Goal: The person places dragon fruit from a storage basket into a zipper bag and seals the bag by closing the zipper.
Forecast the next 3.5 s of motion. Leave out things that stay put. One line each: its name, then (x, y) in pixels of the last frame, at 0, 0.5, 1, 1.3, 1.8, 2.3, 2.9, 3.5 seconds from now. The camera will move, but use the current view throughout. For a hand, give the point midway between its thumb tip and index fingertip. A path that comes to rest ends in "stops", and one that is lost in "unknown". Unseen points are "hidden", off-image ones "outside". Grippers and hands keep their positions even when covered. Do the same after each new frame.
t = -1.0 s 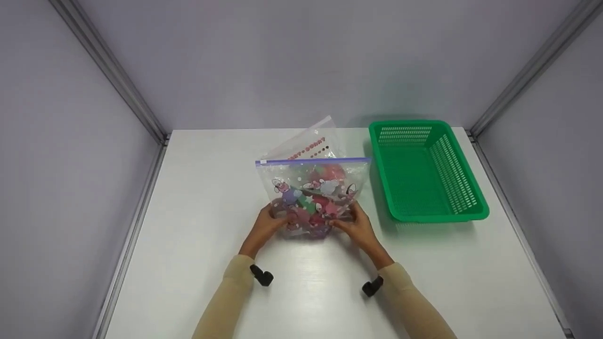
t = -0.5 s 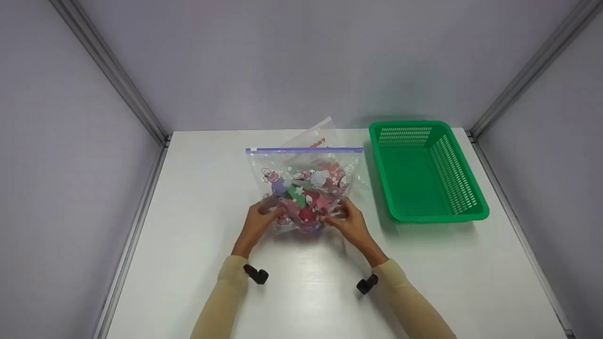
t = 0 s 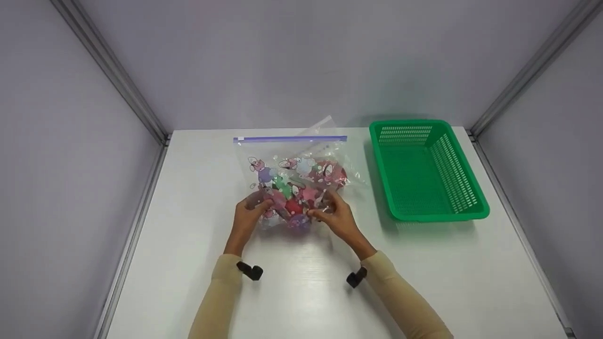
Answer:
purple-zipper cartoon-print bag with dragon fruit: (290, 182) (277, 176) (264, 172) (257, 171) (253, 171) stops
left hand: (271, 193) (256, 188) (243, 185) (239, 186) (233, 184) (230, 179) (228, 175) (220, 175)
right hand: (313, 198) (303, 192) (290, 185) (286, 184) (281, 186) (281, 185) (285, 183) (288, 182)

